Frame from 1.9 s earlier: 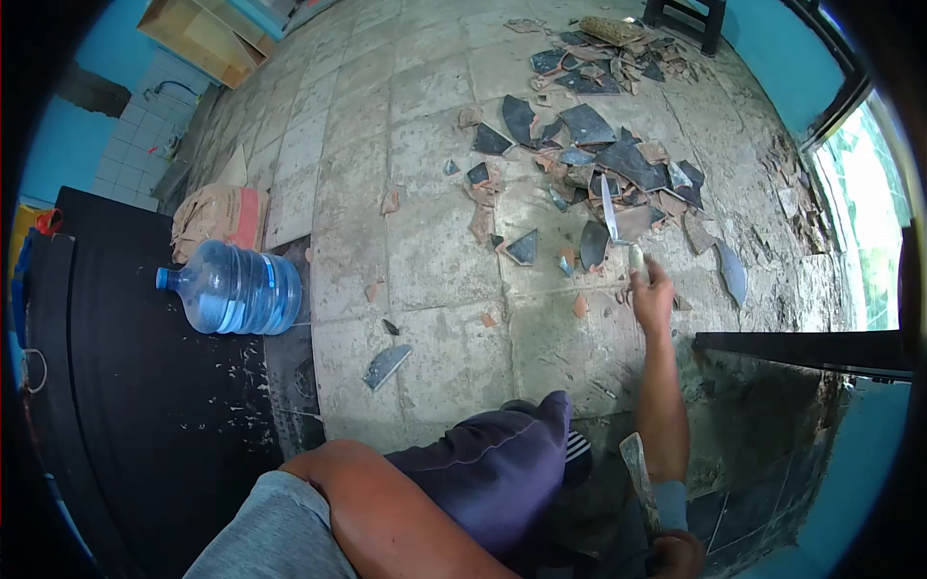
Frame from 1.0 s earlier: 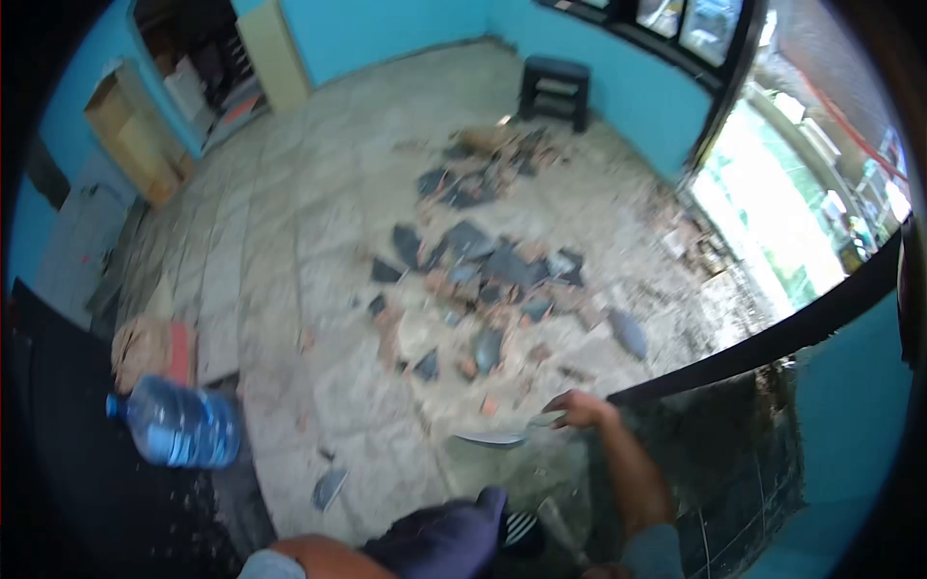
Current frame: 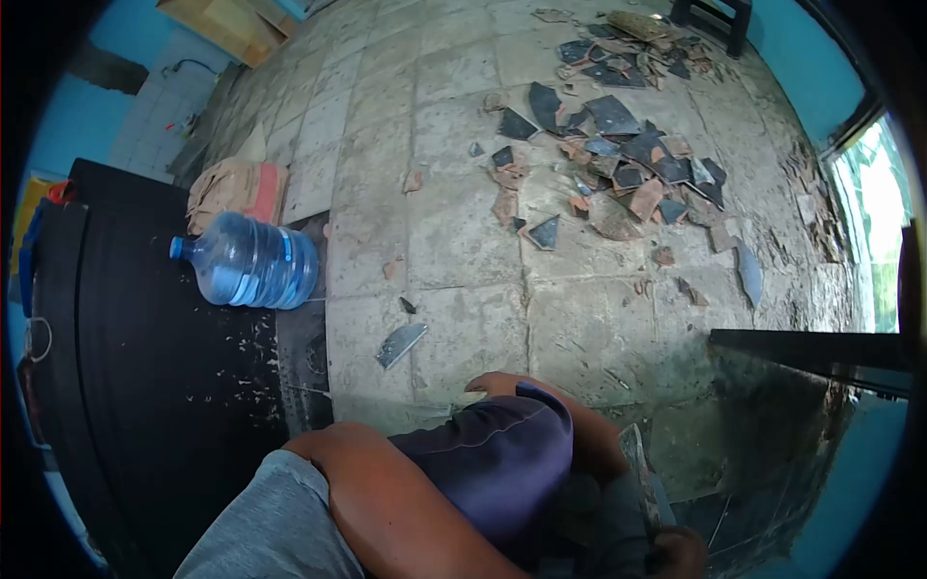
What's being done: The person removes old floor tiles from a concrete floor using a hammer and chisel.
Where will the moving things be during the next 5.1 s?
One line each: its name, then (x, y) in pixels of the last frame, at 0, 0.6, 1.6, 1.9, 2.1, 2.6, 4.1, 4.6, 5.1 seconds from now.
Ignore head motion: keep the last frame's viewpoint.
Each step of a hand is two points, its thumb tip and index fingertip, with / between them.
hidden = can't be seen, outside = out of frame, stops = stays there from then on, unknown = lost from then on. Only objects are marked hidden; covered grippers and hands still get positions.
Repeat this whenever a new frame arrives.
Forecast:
pointed metal trowel with pale handle: (526, 270) (454, 266) (597, 218) (590, 252) (596, 268) (682, 268) hidden (713, 217) (733, 250)
steel chisel with round hand guard: (642, 482) (650, 449) (663, 488) (671, 488) (678, 485) (686, 493) hidden hidden hidden
grey oblong tile shard: (401, 343) (439, 243) (555, 153) stops
large curved dark tile shard: (749, 272) (749, 272) (749, 272) (749, 272) (749, 272) (749, 272) (749, 272) (720, 181) (721, 199)
left hand: (656, 576)/(667, 546) (673, 560)/(679, 531) outside/(686, 551) outside/(681, 557) outside/(682, 560) outside/(704, 560) unknown
right hand: (478, 408)/(468, 388) (502, 287)/(496, 282) (631, 240)/(641, 235) (627, 271)/(628, 261) (645, 277)/(648, 265) (639, 328)/(657, 321) unknown

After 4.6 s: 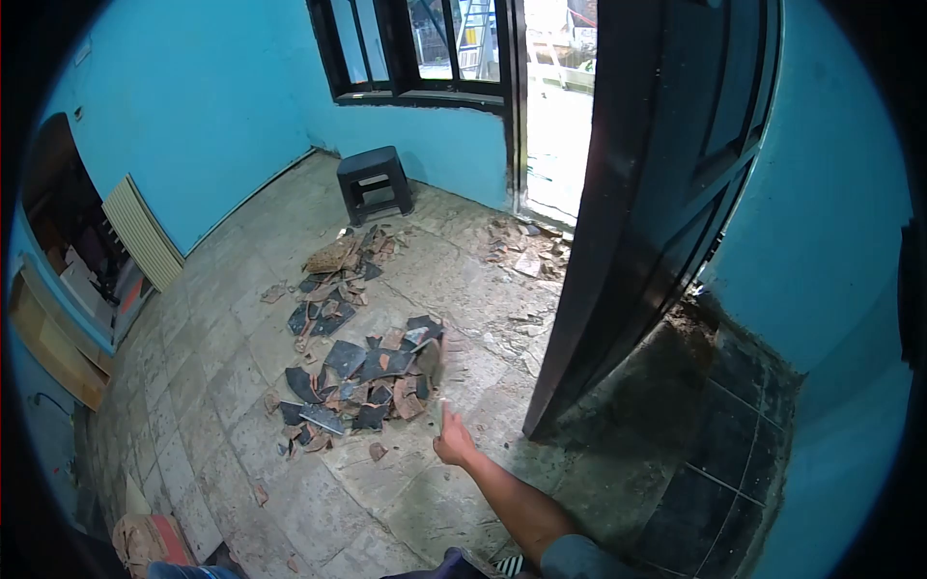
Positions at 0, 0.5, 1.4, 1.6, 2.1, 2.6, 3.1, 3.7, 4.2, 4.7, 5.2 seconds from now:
pointed metal trowel with pale handle: (435, 379) (471, 380) (436, 503) (442, 511) hidden hidden hidden hidden hidden hidden hidden
steel chisel with round hand guard: hidden hidden (526, 572) (587, 561) outside outside outside (687, 572) outside outside outside
left hand: outside outside outside outside outside outside outside outside/(688, 569) outside outside outside
right hand: (439, 440)/(444, 404) (460, 426)/(477, 401) (473, 545)/(463, 523) (494, 544)/(494, 523) outside outside outside outside outside outside outside

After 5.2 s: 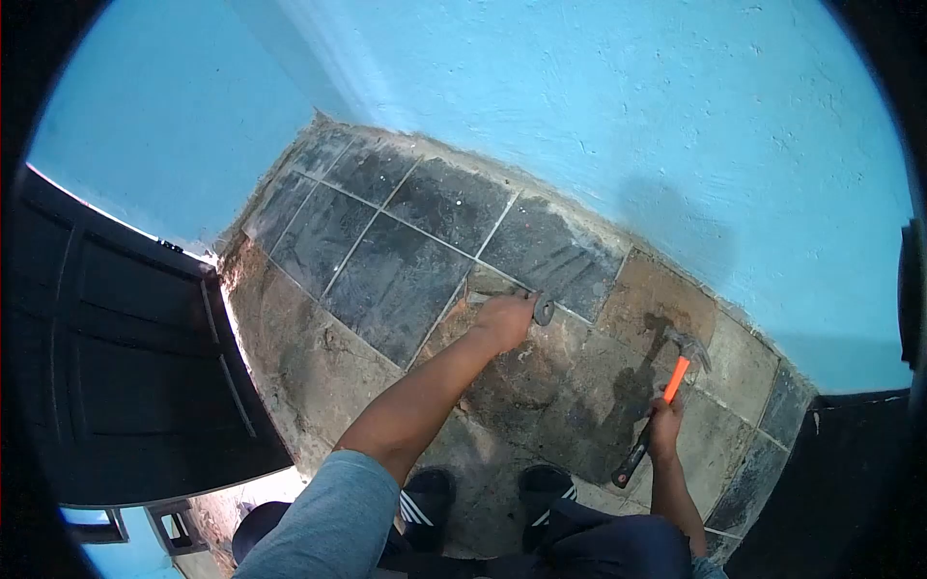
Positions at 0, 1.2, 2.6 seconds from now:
steel chisel with round hand guard: (516, 303) (517, 292) (545, 331)
claw hammer with orange and black handle: (665, 398) (631, 368) (585, 370)
left hand: (518, 323)/(530, 302) (529, 304)/(525, 294) (527, 330)/(531, 319)
right hand: (656, 401)/(659, 390) (615, 363)/(614, 366) (554, 365)/(562, 355)

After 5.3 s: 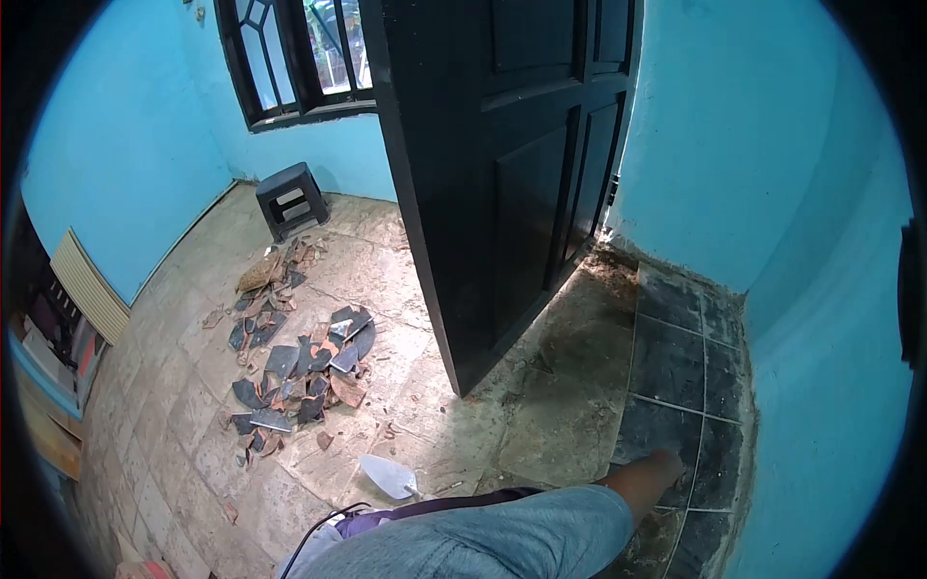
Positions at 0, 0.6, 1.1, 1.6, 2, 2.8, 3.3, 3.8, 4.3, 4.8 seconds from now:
steel chisel with round hand guard: hidden hidden hidden (652, 559) (658, 566) (673, 554) (674, 553) (673, 554) (663, 560) (666, 560)

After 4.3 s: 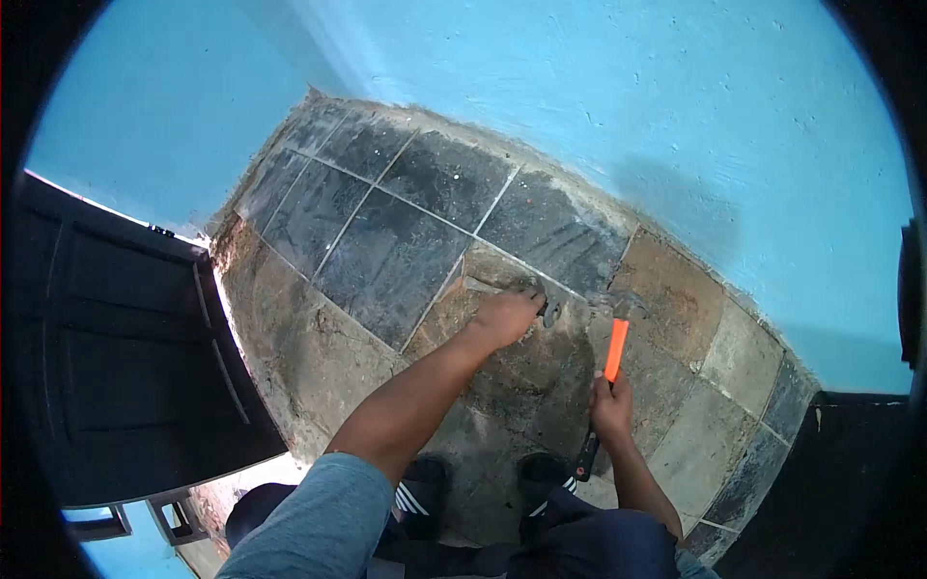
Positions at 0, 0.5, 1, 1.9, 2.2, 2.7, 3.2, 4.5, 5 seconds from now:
steel chisel with round hand guard: (517, 297) (516, 294) (521, 288) (443, 355) (410, 232) (367, 378) (343, 373) (371, 370) (290, 453)
claw hammer with orange and black handle: (610, 373) (621, 377) (611, 376) (629, 374) (629, 383) (631, 388) (665, 383) stops
left hand: (525, 311)/(533, 297) (526, 310)/(533, 299) (529, 308)/(532, 296) (431, 363)/(435, 346) (424, 240)/(416, 234) (376, 373)/(367, 364) (363, 369)/(358, 361) (369, 383)/(366, 366) (309, 451)/(305, 448)
right hand: (597, 371)/(597, 373) (610, 376)/(603, 387) (605, 376)/(599, 389) (619, 372)/(616, 381) (619, 377)/(618, 387) (621, 383)/(622, 390) (662, 387)/(671, 381) (539, 435)/(544, 425) (540, 389)/(546, 382)

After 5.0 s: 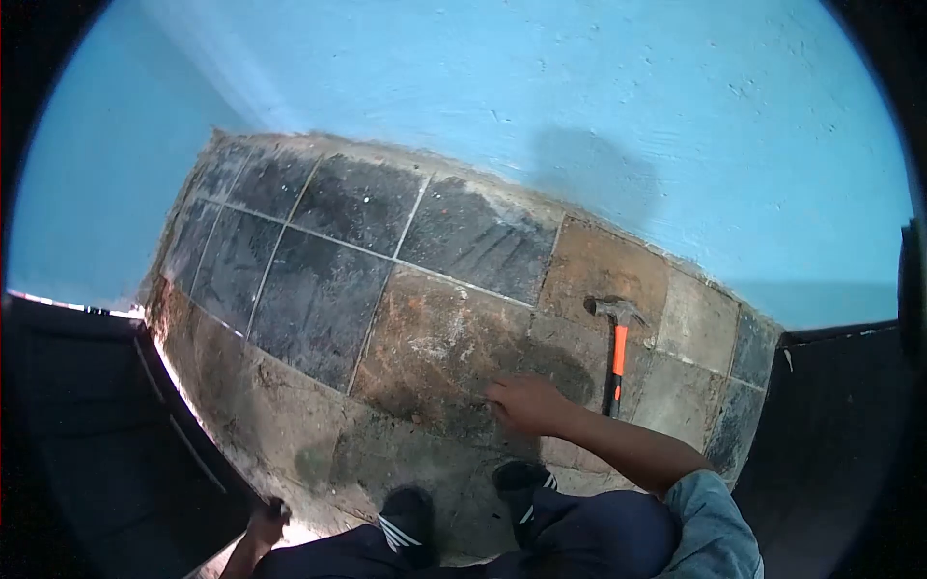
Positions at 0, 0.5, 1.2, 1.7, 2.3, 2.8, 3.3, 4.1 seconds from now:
left hand: (289, 510)/(285, 507) (312, 520)/(289, 497) unknown
right hand: (493, 407)/(498, 398) (506, 450)/(503, 419) unknown

